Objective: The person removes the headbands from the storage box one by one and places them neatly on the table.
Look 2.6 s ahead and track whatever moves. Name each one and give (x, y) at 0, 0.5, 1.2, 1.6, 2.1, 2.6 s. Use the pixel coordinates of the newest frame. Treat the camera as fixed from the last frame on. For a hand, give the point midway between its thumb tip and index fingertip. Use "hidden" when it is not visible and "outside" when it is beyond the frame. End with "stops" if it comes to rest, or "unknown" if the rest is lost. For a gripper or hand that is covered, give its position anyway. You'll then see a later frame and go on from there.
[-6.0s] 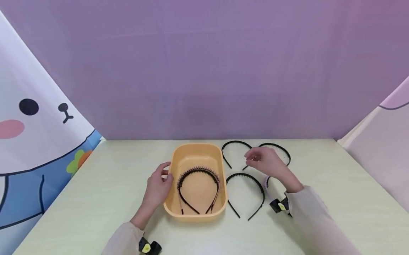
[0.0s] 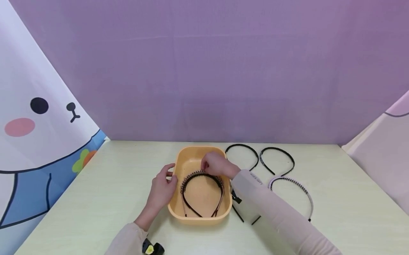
pink headband with black teeth: (202, 189) (203, 187) (203, 181) (205, 179) (213, 174) (226, 169)
right hand: (203, 170) (202, 167) (205, 161) (207, 158) (214, 155) (226, 151)

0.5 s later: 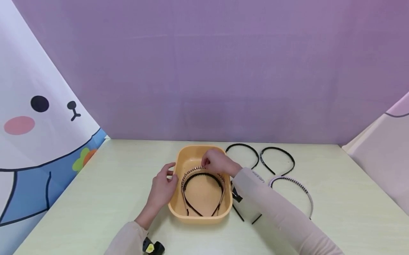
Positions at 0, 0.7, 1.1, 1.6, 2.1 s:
pink headband with black teeth: (203, 186) (203, 181) (206, 178) (213, 174) (226, 168)
right hand: (202, 166) (206, 160) (207, 158) (214, 154) (227, 151)

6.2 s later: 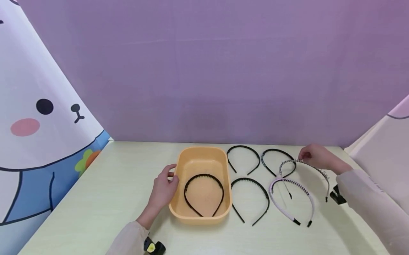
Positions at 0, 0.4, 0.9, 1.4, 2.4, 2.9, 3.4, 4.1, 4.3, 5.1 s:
pink headband with black teeth: (304, 178) (309, 177) (315, 176) (318, 174) stops
right hand: (300, 161) (305, 161) (312, 160) (317, 159) (323, 157) (325, 157) (324, 159) (324, 155) (324, 155) (318, 157)

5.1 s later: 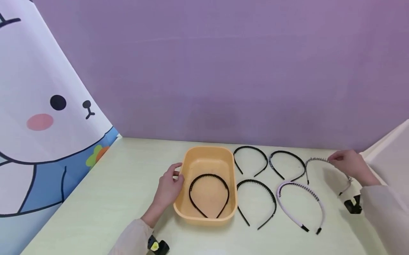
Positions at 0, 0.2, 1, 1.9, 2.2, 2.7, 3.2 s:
right hand: (329, 161) (324, 162) (304, 164) (283, 165) (277, 164) (265, 163) unknown

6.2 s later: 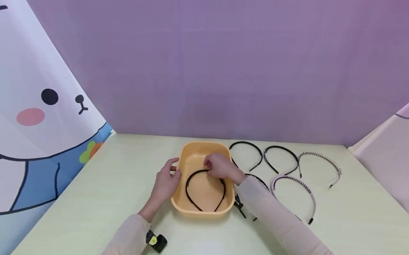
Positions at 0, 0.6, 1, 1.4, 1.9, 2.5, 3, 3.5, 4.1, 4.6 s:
black toothed headband: (206, 190) (204, 192) (204, 193) (204, 191) (204, 189) (202, 186) (207, 180) (216, 178) (225, 178) (236, 183)
right hand: (205, 170) (202, 176) (201, 178) (200, 175) (199, 171) (199, 167) (204, 162) (213, 159) (221, 159) (230, 159)

